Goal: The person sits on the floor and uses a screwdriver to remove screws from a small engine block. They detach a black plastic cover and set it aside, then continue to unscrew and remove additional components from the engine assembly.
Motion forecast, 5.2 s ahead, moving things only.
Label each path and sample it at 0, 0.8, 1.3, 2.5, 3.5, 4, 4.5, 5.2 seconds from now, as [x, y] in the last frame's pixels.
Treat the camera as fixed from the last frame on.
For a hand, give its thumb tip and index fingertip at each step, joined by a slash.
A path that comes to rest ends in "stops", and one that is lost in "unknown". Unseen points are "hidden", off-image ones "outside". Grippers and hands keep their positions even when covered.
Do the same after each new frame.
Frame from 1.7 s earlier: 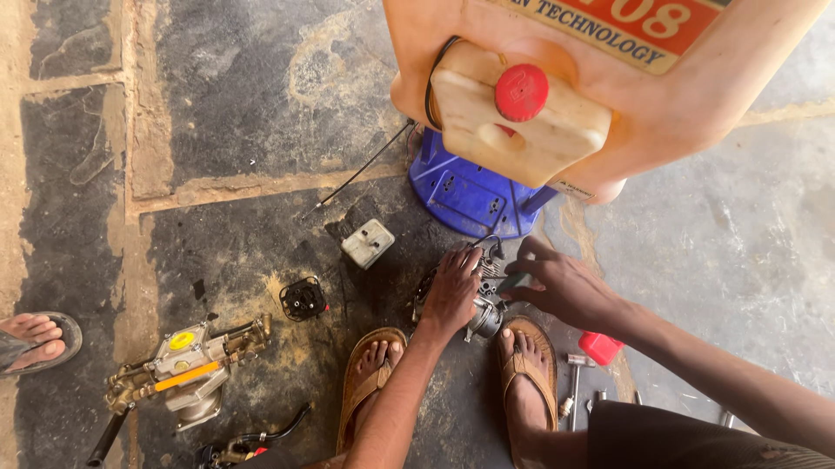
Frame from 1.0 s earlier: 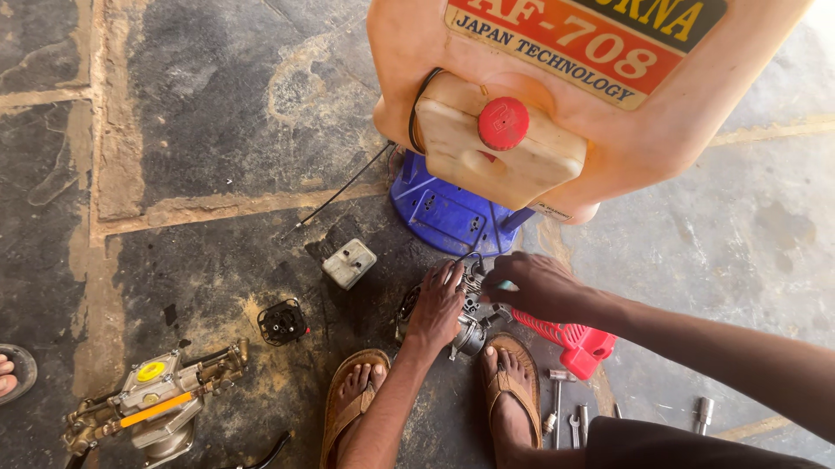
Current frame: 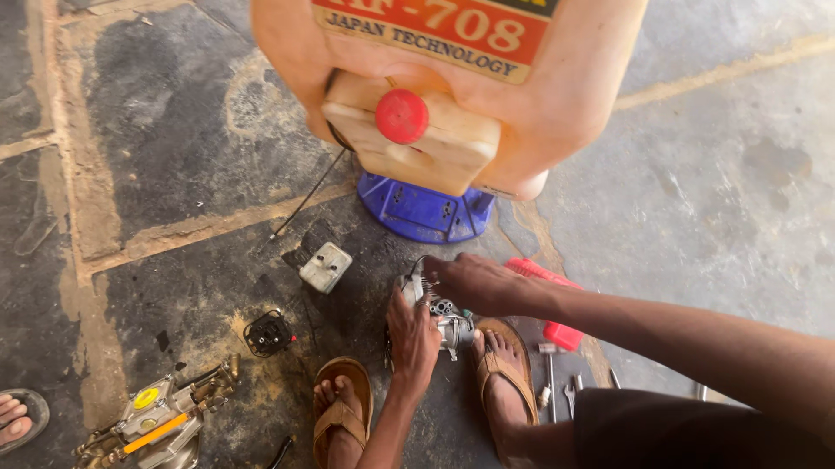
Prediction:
small metal engine block: [433, 317] [430, 305] stops
right hand: [436, 287]/[439, 279] [447, 321]/[437, 296] [432, 284]/[430, 279] [437, 291]/[432, 283] [437, 292]/[436, 280] [435, 291]/[428, 275] [438, 307]/[431, 281] [443, 282]/[442, 274]

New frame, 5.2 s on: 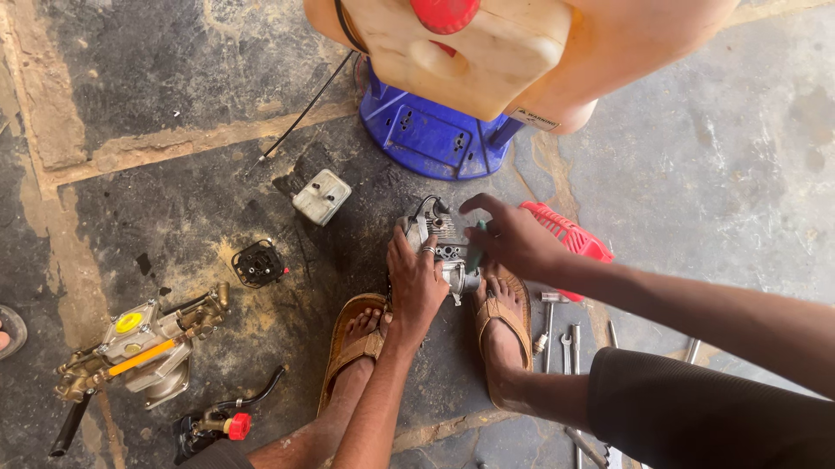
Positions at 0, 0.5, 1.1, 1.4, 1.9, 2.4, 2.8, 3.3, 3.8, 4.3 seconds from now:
right hand: [462, 236]/[460, 226] [466, 238]/[456, 229] [465, 270]/[458, 243] [466, 235]/[461, 231] [465, 252]/[458, 230] [463, 256]/[454, 229] [467, 250]/[459, 232] [464, 260]/[459, 240] stops

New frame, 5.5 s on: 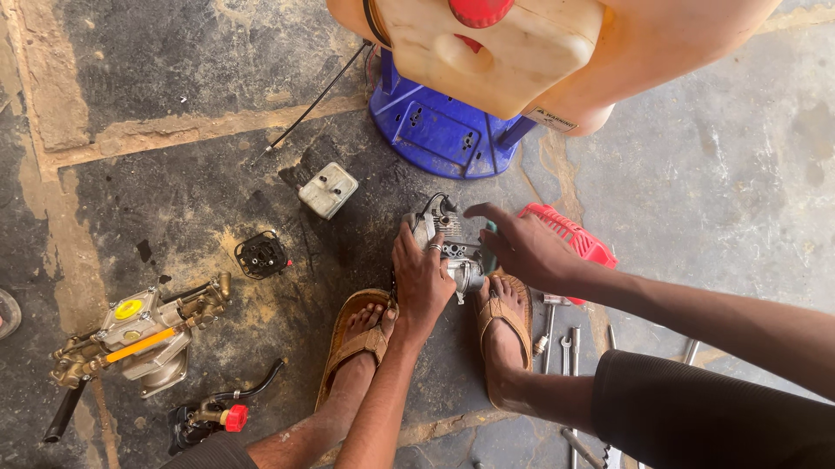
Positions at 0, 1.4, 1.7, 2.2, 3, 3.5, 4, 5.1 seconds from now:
right hand: [479, 241]/[470, 221] [475, 240]/[471, 232] [502, 269]/[485, 248] [475, 266]/[472, 231] [480, 232]/[465, 221] [491, 250]/[474, 235] [476, 247]/[488, 259] [439, 263]/[427, 267]

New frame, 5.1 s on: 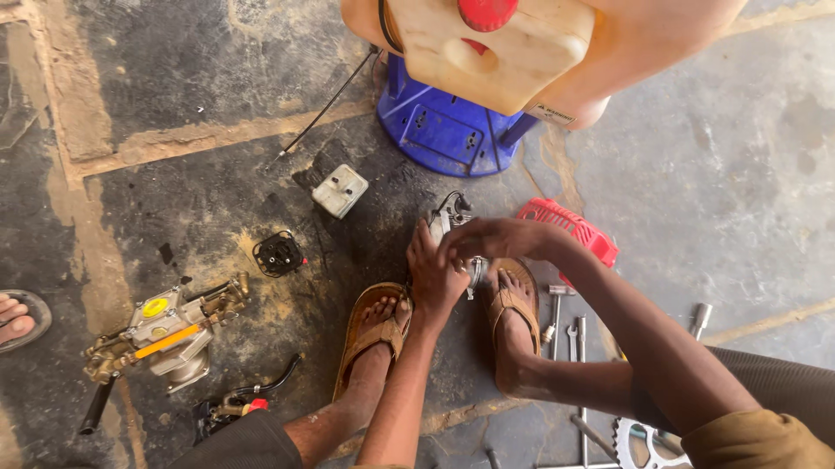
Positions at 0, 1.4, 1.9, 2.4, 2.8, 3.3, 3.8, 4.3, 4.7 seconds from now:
right hand: [456, 255]/[444, 260] [491, 199]/[493, 196] [479, 206]/[476, 201] [492, 252]/[476, 240] [488, 235]/[492, 242] [479, 235]/[488, 240] [507, 231]/[519, 241] [511, 247]/[512, 251] [495, 250]/[503, 251]

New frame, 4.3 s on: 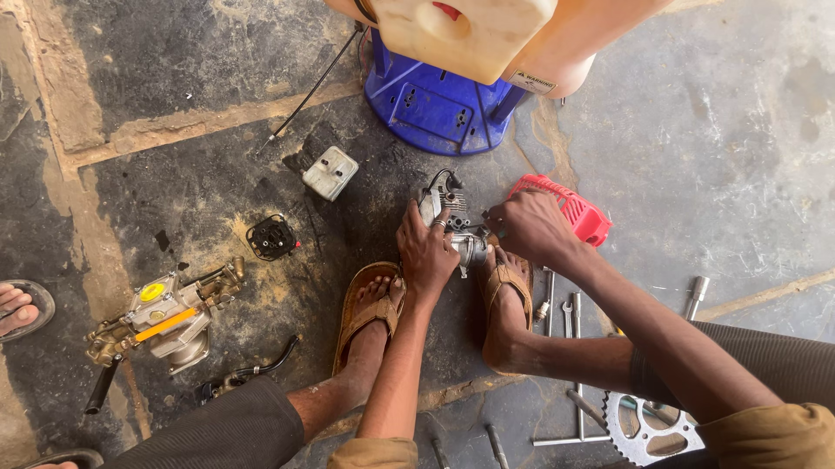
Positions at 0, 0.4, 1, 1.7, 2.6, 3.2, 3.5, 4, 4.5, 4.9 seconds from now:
green-handled screwdriver: hidden hidden hidden [498, 212] [501, 229] [497, 215] [493, 220] [482, 221] [480, 221] hidden
right hand: [502, 227]/[502, 231] [486, 231]/[493, 230] [486, 222]/[495, 228] [499, 182]/[495, 173] [467, 193]/[477, 186] [495, 227]/[488, 208] [490, 230]/[486, 199] [488, 234]/[470, 206] [508, 220]/[505, 222] [493, 226]/[503, 240]

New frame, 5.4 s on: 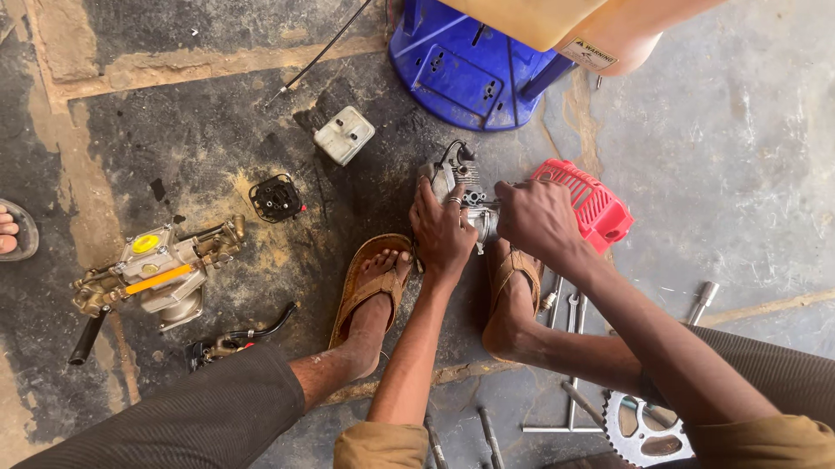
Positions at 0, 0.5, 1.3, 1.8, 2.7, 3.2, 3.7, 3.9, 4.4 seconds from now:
right hand: [510, 206]/[508, 201] [509, 192]/[509, 197] [483, 222]/[472, 209] [479, 207]/[483, 195] [497, 199]/[485, 187] [506, 189]/[484, 185] [492, 202]/[504, 211] [487, 200]/[498, 209] [479, 188]/[489, 194]

